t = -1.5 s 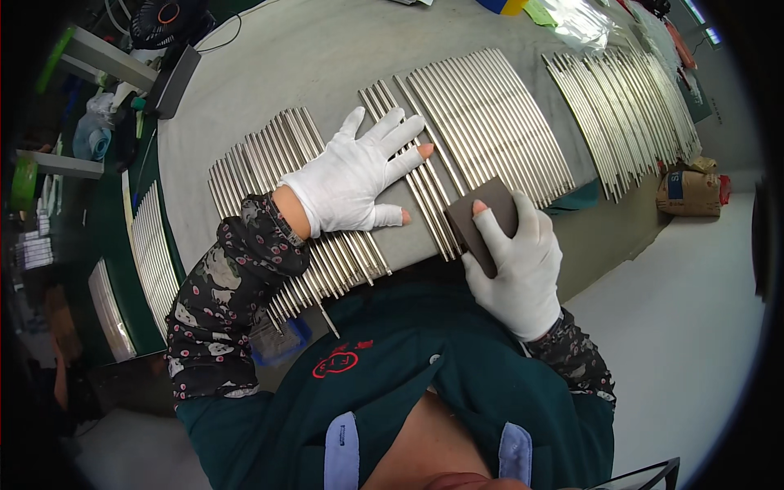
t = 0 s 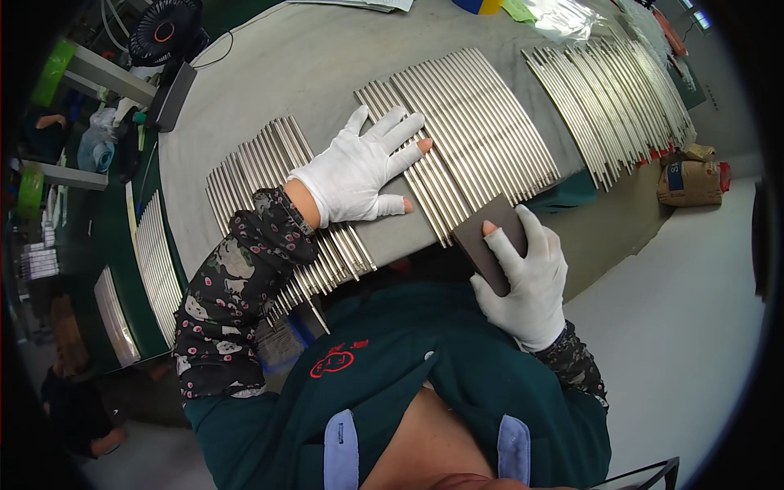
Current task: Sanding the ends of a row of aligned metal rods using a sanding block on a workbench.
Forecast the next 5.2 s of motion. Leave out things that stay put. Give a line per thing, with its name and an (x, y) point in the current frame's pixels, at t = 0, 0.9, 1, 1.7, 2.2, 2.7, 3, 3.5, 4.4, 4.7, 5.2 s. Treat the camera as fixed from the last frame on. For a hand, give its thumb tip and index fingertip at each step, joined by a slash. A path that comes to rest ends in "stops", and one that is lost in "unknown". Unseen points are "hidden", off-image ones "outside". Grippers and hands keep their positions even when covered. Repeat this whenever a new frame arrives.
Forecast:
dark brown sanding block: (491, 239) (483, 239) (522, 244) (537, 200) (550, 208) (539, 206) (534, 209) (532, 201) (505, 196) (528, 198) (517, 199)
wide bunch of metal rods: (316, 243) (316, 243) (316, 243) (327, 204) (356, 186) (363, 187) (361, 187) (364, 184) (358, 191) stops
small bunch of metal rods: (230, 203) (230, 203) (230, 203) (230, 203) (230, 203) (230, 203) (230, 203) (230, 203) (262, 239) (284, 221) (277, 226)
left hand: (408, 207)/(426, 137) (414, 209)/(429, 136) (408, 208)/(425, 136) (369, 193)/(371, 129) (342, 117)/(336, 77) (349, 125)/(349, 83) (357, 120)/(354, 75) (319, 139)/(316, 93) (339, 228)/(314, 162) (393, 322)/(378, 242) (387, 302)/(374, 225)
right hand: (481, 281)/(487, 228) (478, 279)/(477, 229) (511, 281)/(521, 232) (523, 238)/(545, 179) (534, 241)/(556, 188) (526, 241)/(545, 187) (531, 243)/(541, 189) (523, 237)/(536, 181) (504, 236)/(509, 175) (522, 237)/(533, 180) (511, 239)/(521, 180)

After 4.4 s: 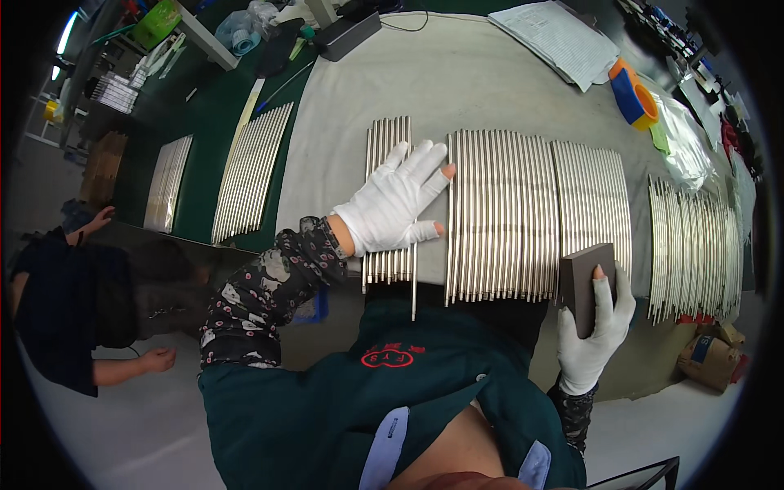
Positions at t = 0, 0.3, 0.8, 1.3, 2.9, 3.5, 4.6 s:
dark brown sanding block: (587, 283) (599, 295) (592, 291) (594, 294) (576, 284) (580, 289) (516, 272)
small bunch of metal rods: (390, 202) (417, 201) (421, 203) (421, 205) (422, 217) (423, 210) (417, 212)
left hand: (442, 233)/(452, 167) (437, 338)/(471, 264) (452, 318)/(480, 248) (448, 146)/(458, 110) (478, 215)/(498, 161) (483, 213)/(506, 166) (480, 216)/(500, 171)
right hand: (566, 316)/(601, 269) (576, 324)/(612, 282) (569, 321)/(605, 277) (570, 324)/(607, 279) (558, 310)/(590, 266) (551, 323)/(591, 273) (491, 305)/(515, 264)

